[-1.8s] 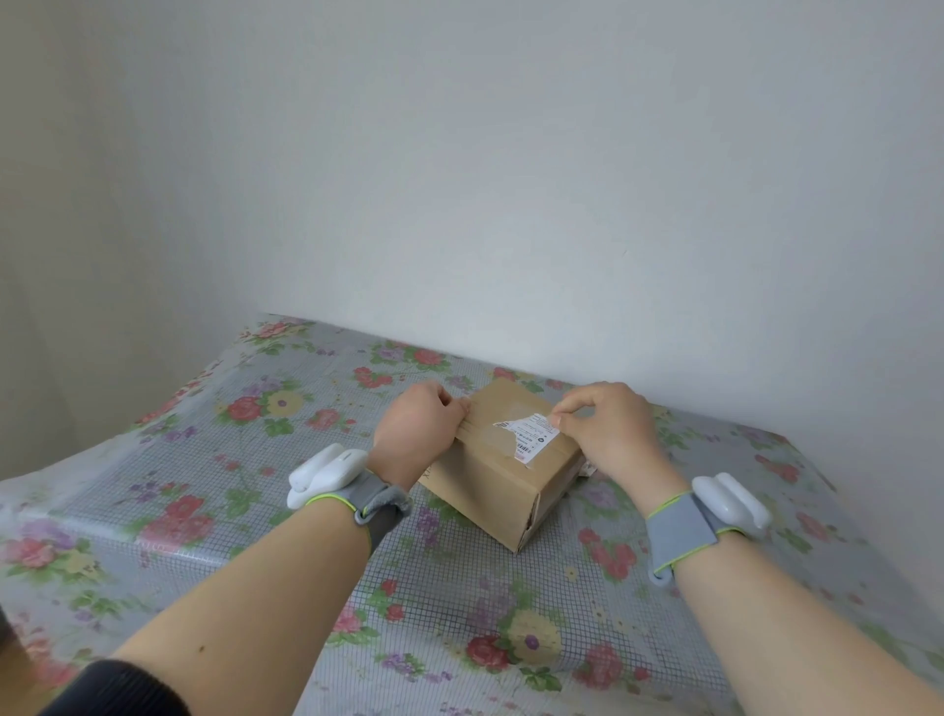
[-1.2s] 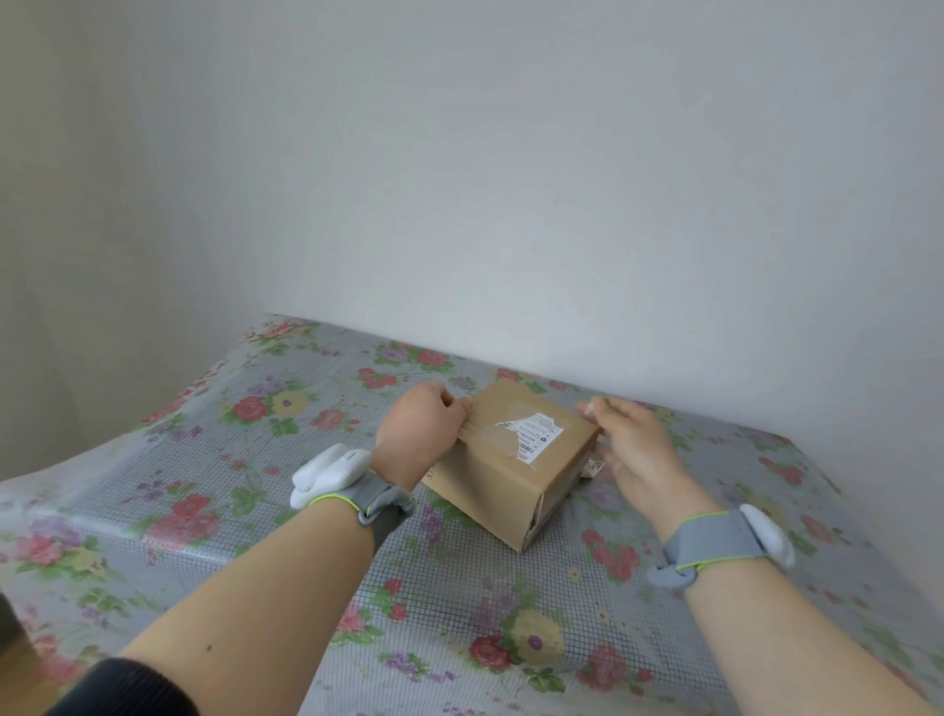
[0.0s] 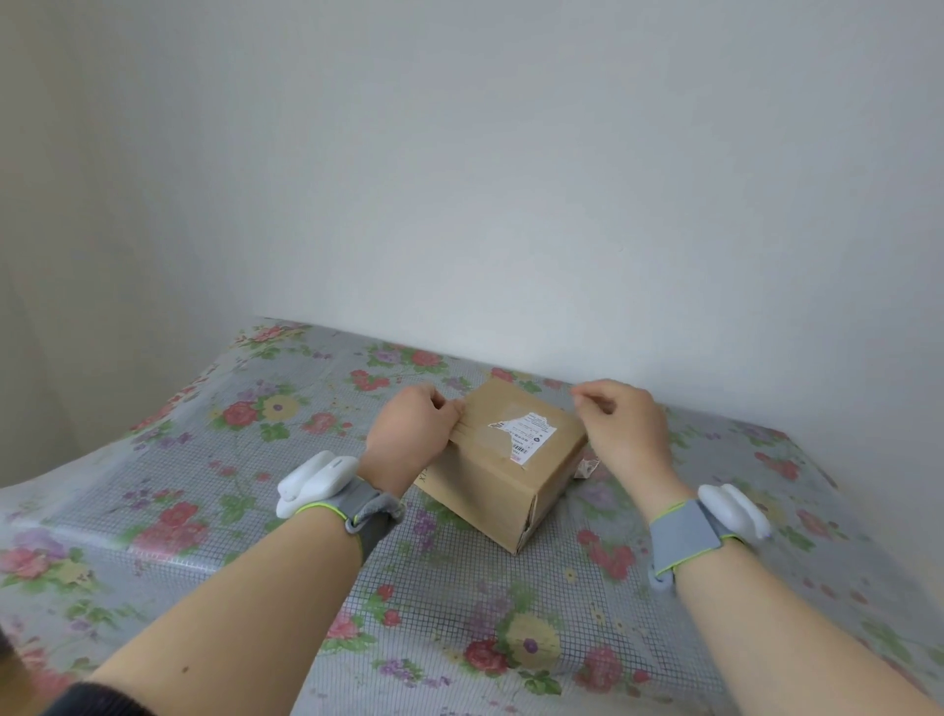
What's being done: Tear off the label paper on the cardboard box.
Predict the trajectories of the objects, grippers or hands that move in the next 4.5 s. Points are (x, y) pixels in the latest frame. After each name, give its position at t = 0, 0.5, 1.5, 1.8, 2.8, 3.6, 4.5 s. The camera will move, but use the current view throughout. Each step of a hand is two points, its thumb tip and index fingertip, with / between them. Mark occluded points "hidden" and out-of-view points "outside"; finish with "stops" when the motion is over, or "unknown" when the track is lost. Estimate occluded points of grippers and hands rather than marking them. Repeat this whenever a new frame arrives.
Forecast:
brown cardboard box: (503, 461) (501, 462) (500, 462) (501, 462) (498, 462) (502, 464) (468, 436)
white printed label paper: (527, 435) (525, 436) (526, 434) (526, 435) (527, 436) (527, 437) (489, 411)
left hand: (460, 394)/(446, 413) (460, 394)/(446, 414) (456, 393)/(442, 415) (457, 393)/(443, 414) (458, 394)/(444, 416) (460, 394)/(446, 415) (414, 386)/(410, 403)
right hand: (580, 396)/(568, 391) (554, 415)/(539, 409) (558, 417)/(539, 406) (556, 413)/(540, 412) (545, 407)/(546, 424) (545, 425)/(549, 431) (579, 459)/(581, 471)

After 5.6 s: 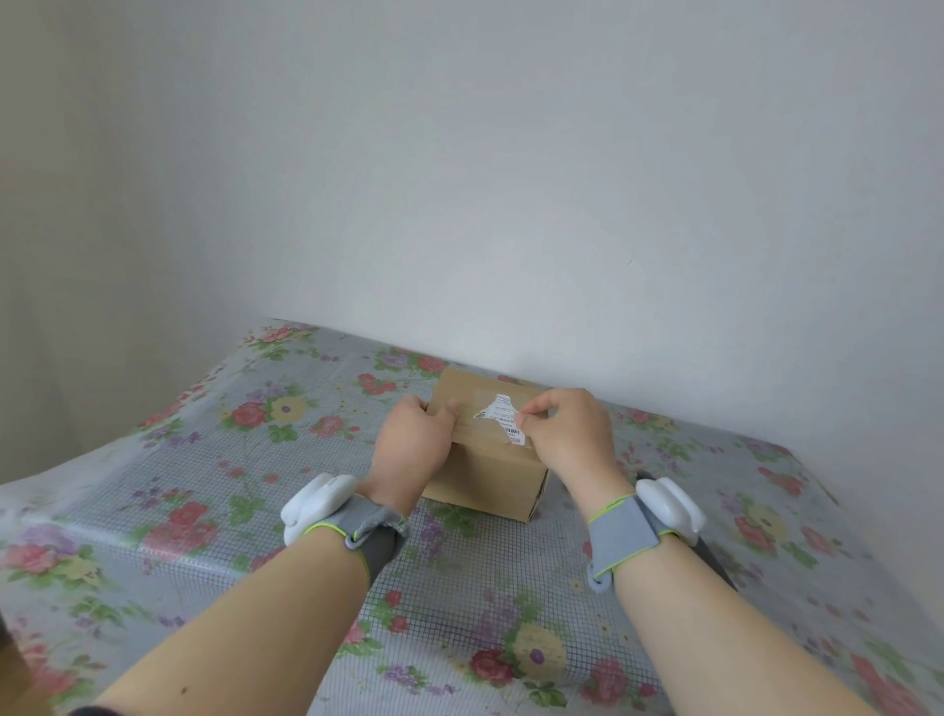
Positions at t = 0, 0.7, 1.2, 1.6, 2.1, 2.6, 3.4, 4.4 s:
white printed label paper: (503, 418) (503, 416) (502, 418) (502, 418) (511, 423) (509, 424) (502, 423) (535, 410)
left hand: (450, 395)/(431, 413) (449, 394)/(432, 414) (450, 397)/(435, 421) (453, 396)/(433, 423) (469, 400)/(452, 422) stops
right hand: (520, 409)/(517, 414) (535, 392)/(536, 392) (584, 478)/(585, 477) (584, 443)/(579, 437) (510, 451)/(510, 443) (514, 449)/(515, 450) (504, 416)/(516, 418) (582, 396)/(581, 406)

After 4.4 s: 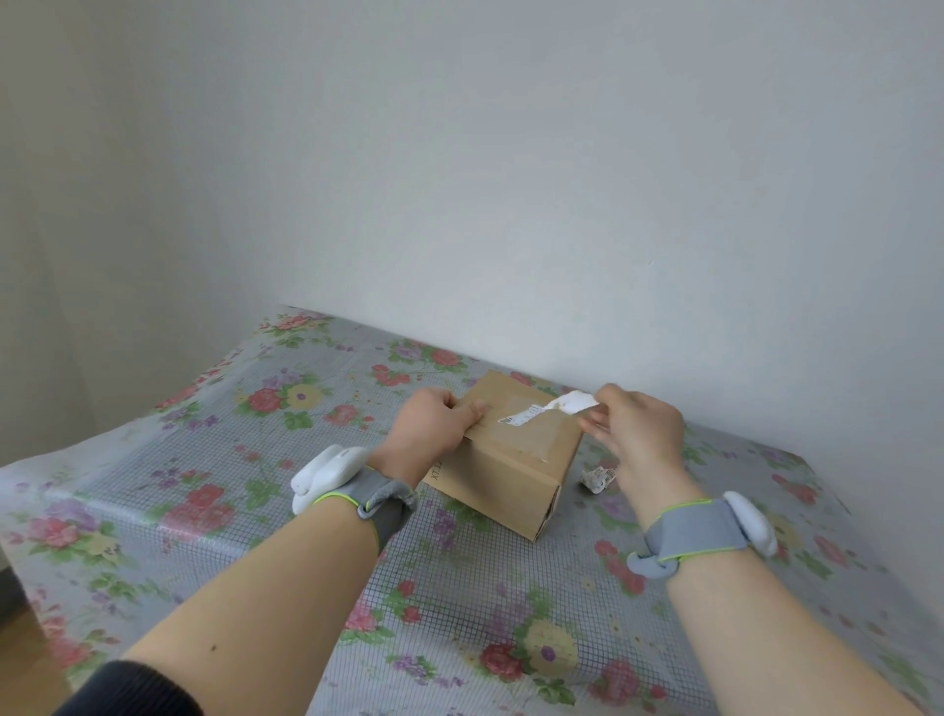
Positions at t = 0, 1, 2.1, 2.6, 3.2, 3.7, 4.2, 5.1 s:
brown cardboard box: (506, 453) (506, 451) (497, 457) (498, 456) (497, 456) (496, 457) (488, 414) (502, 408)
white printed label paper: (552, 407) (523, 416) (507, 423) (506, 422) (506, 422) (509, 407) (512, 392) (523, 394)
left hand: (484, 396)/(466, 419) (485, 394)/(470, 419) (485, 396)/(467, 419) (484, 398)/(466, 421) (483, 397)/(469, 421) (481, 392)/(468, 418) (474, 353)/(467, 371) (479, 354)/(476, 372)
right hand: (599, 395)/(599, 405) (591, 406)/(582, 400) (503, 412)/(507, 418) (502, 413)/(508, 420) (510, 415)/(500, 415) (517, 418)/(501, 424) (549, 396)/(536, 380) (553, 388)/(543, 378)

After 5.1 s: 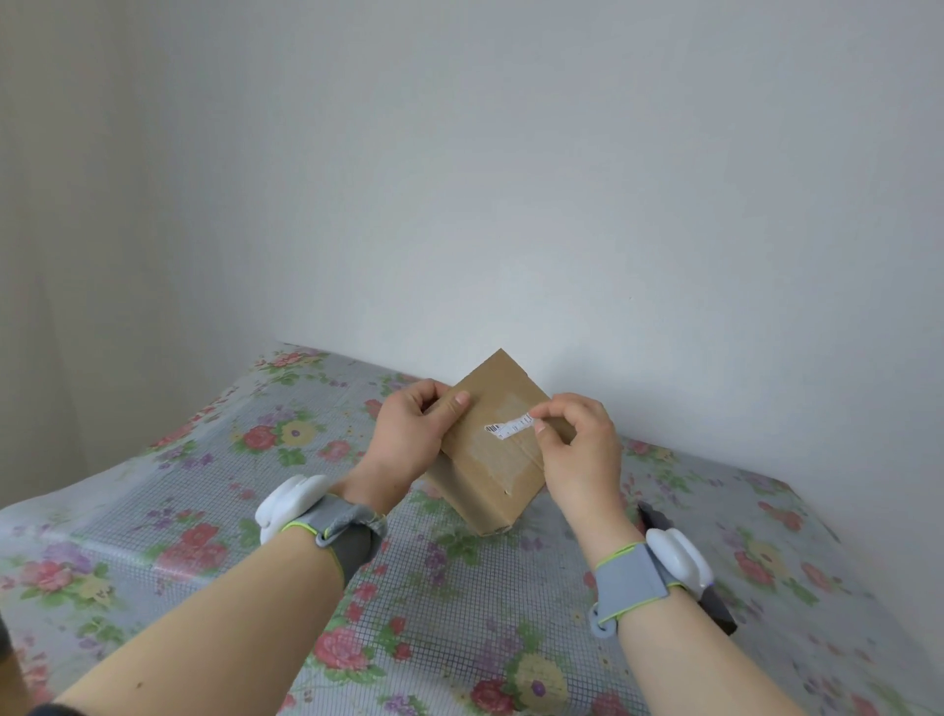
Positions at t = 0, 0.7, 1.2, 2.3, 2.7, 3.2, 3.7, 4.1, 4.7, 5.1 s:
brown cardboard box: (490, 441) (505, 440) (525, 448) (510, 446) (509, 444) stops
white printed label paper: (510, 427) (524, 432) (542, 442) (523, 434) (519, 433) (516, 433) (515, 432) (489, 431) (502, 425) (509, 425)
left hand: (467, 389)/(464, 407) (479, 396)/(477, 411) (507, 402)/(493, 420) (481, 394)/(472, 413) (479, 393)/(468, 415) (479, 395)/(467, 418) (479, 392)/(468, 415) (461, 395)/(458, 415) (466, 386)/(474, 403) (474, 385)/(479, 402)
right hand: (538, 422)/(528, 411) (554, 425)/(547, 420) (572, 430)/(571, 440) (558, 423)/(557, 430) (553, 421)/(555, 415) (529, 429)/(536, 417) (529, 428)/(531, 435) (604, 418)/(600, 419) (510, 435)/(506, 428) (512, 430)/(514, 431)

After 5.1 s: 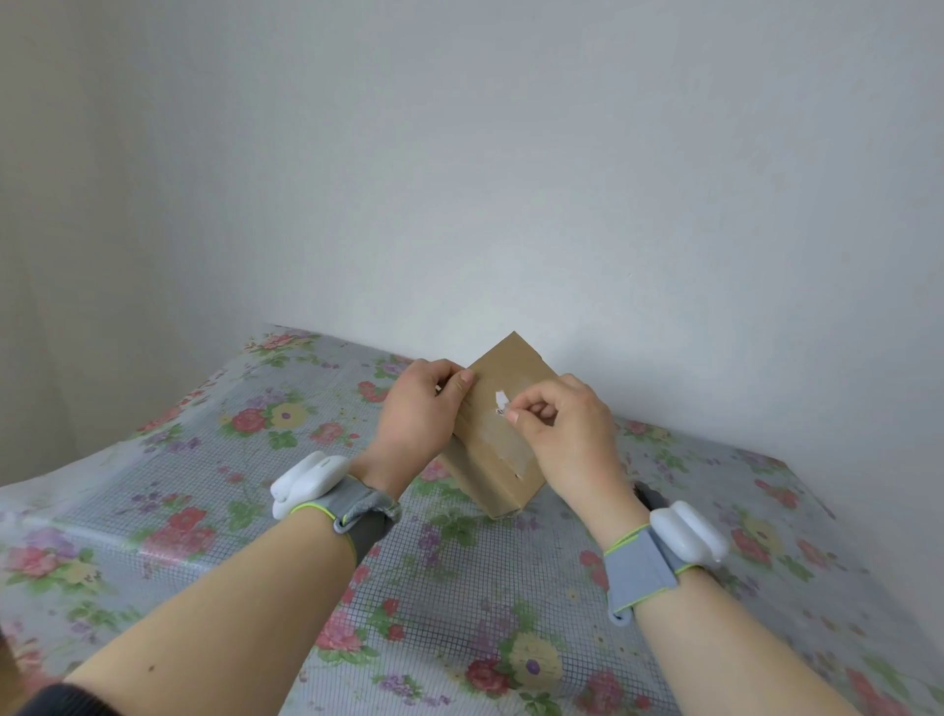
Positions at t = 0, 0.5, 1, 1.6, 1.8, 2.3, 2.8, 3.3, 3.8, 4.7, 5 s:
brown cardboard box: (497, 425) (508, 423) (505, 431) (509, 433) (511, 433) (512, 433) (515, 434) (515, 434) (517, 434) (522, 435) (527, 435)
white printed label paper: (503, 404) (500, 412) (503, 415) (517, 418) (519, 418) (517, 422) (526, 424) (523, 421) (525, 422) (531, 424) (537, 429)
left hand: (467, 365)/(472, 382) (461, 364)/(465, 378) (462, 370)/(464, 390) (482, 370)/(485, 388) (485, 372)/(485, 389) (485, 374)/(485, 392) (490, 375)/(491, 392) (485, 375)/(489, 390) (488, 374)/(491, 391) (495, 371)/(496, 388) (504, 373)/(502, 388)
right hand: (506, 410)/(509, 411) (602, 490)/(594, 499) (577, 401)/(567, 392) (521, 416)/(525, 424) (526, 417)/(527, 424) (527, 429)/(523, 428) (530, 428)/(530, 419) (534, 430)/(531, 418) (538, 430)/(538, 427) (542, 429)/(542, 426) (548, 429)/(548, 432)

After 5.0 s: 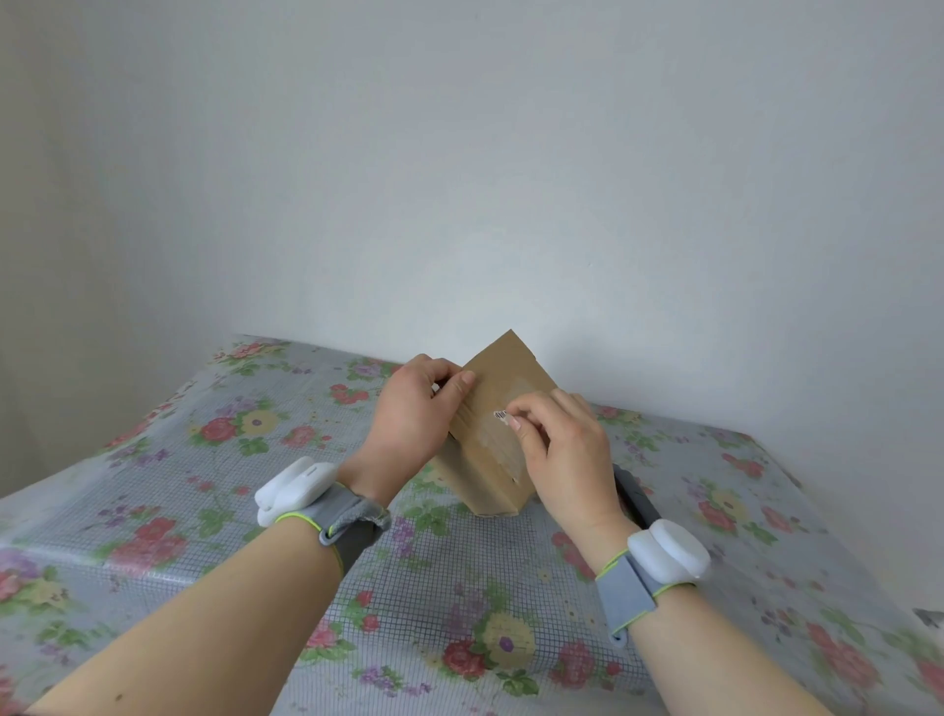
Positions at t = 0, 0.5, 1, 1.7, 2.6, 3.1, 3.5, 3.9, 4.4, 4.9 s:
left hand: (466, 364)/(466, 380) (458, 364)/(463, 381) (470, 364)/(470, 382) (468, 362)/(468, 380) (474, 363)/(474, 381) (478, 362)/(477, 382) (486, 364)/(485, 382) (486, 364)/(485, 383) (463, 365)/(465, 386) (457, 366)/(459, 386)
right hand: (512, 415)/(512, 418) (510, 417)/(510, 415) (504, 408)/(514, 414) (513, 415)/(515, 421) (516, 419)/(513, 412) (526, 429)/(529, 427) (524, 419)/(527, 422) (529, 422)/(526, 412) (514, 422)/(514, 428) (508, 423)/(511, 429)

